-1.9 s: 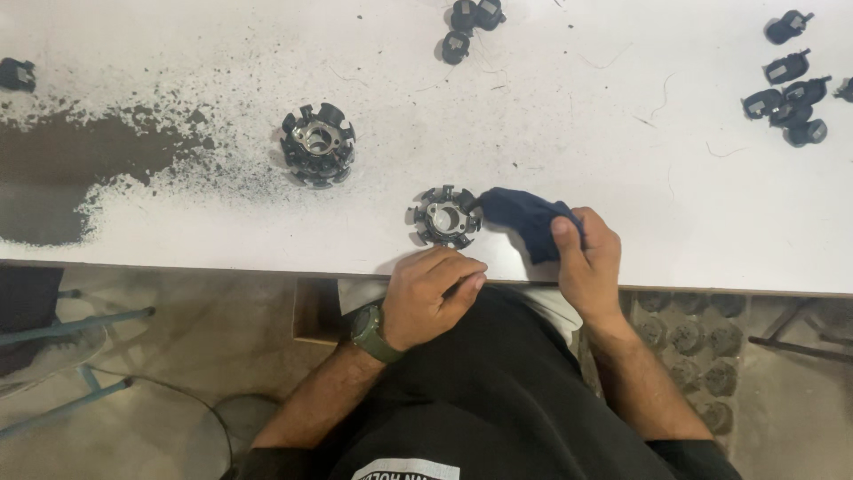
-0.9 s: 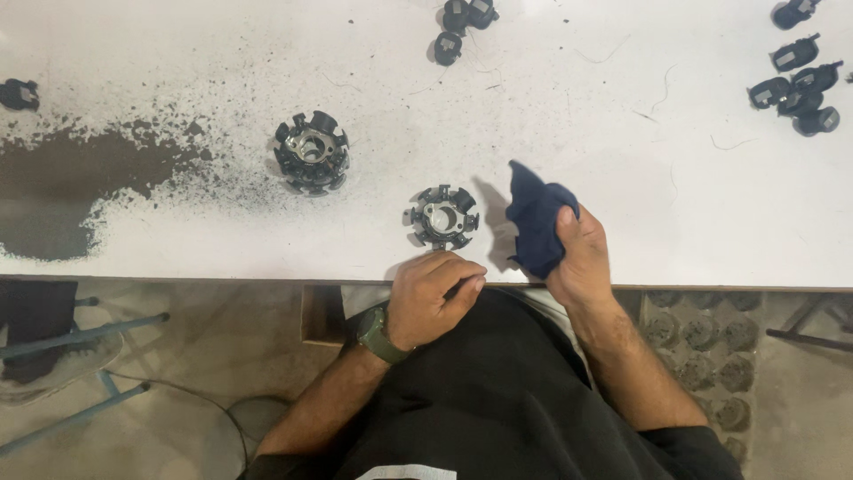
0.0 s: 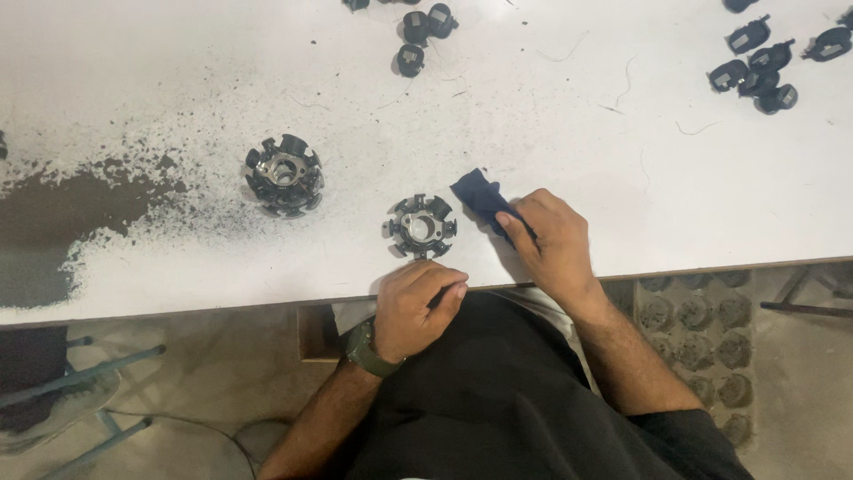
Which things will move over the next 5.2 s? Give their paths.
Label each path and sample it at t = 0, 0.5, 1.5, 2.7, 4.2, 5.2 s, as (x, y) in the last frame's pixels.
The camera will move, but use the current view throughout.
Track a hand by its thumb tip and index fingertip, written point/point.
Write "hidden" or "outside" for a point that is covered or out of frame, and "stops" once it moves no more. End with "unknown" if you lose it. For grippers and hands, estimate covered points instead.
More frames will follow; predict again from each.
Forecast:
dark blue cloth: (488, 204) (495, 214) (519, 191) (495, 323) (564, 308) (564, 308)
round black and metal stator core: (421, 227) (421, 227) (421, 227) (421, 227) (421, 227) (460, 262)
small blade with cream taped handle: hidden hidden hidden (503, 196) (503, 196) (531, 210)
left hand: (463, 285)/(462, 278) (462, 285)/(460, 279) (469, 278)/(467, 273) (500, 369)/(489, 287) (432, 330)/(428, 308) (493, 292)/(459, 220)
right hand: (500, 219)/(508, 214) (509, 213)/(512, 206) (521, 215)/(543, 172) (526, 336)/(507, 312) (610, 317)/(606, 311) (532, 215)/(543, 212)

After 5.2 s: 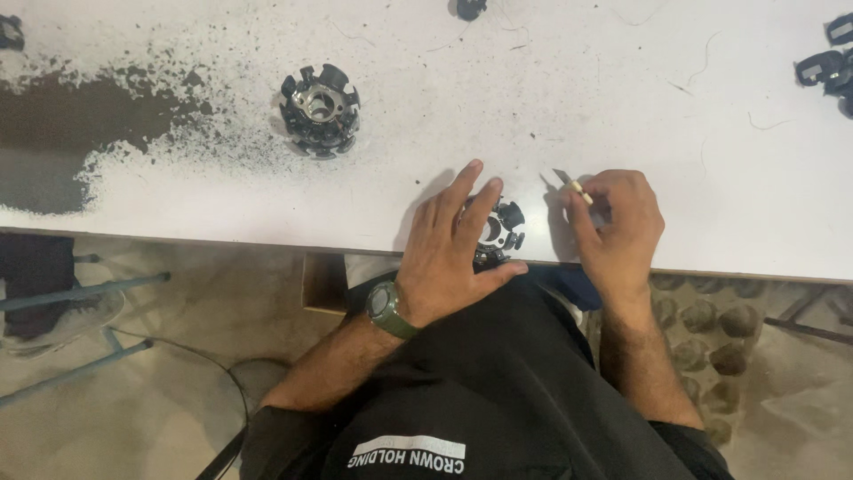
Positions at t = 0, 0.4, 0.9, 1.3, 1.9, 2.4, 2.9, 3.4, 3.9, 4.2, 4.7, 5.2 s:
small blade with cream taped handle: (574, 187) (524, 223) (523, 225) (532, 237) (527, 237) stops
left hand: (517, 267)/(498, 186) (498, 236)/(486, 220) (447, 238)/(434, 237) (491, 242)/(495, 219) (494, 234)/(487, 208) (490, 226)/(484, 209) stops
right hand: (571, 194)/(584, 192) (518, 230)/(537, 220) (512, 226)/(526, 219) (522, 235)/(538, 224) (515, 237)/(528, 226) stops

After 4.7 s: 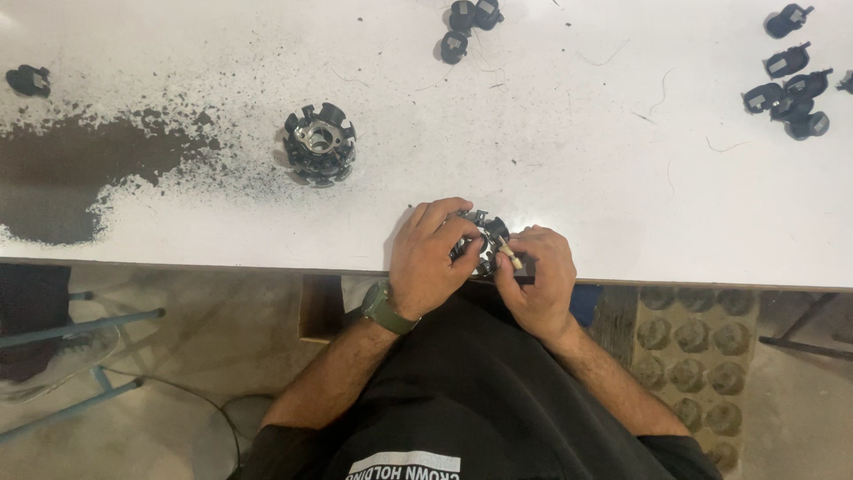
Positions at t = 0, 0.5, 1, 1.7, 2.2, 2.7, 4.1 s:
small blade with cream taped handle: (509, 252) (510, 253) (511, 254) (511, 254) (509, 254) (511, 256) (520, 237)
left hand: (477, 244)/(471, 234) (477, 242)/(472, 234) (476, 243)/(471, 235) (481, 246)/(478, 237) (489, 249)/(484, 242) (483, 243)/(478, 234) (475, 234)/(473, 215)
right hand: (499, 253)/(513, 243) (501, 254)/(513, 243) (501, 256)/(514, 244) (505, 256)/(513, 247) (503, 253)/(509, 246) (507, 257)/(515, 250) (509, 235)/(520, 227)

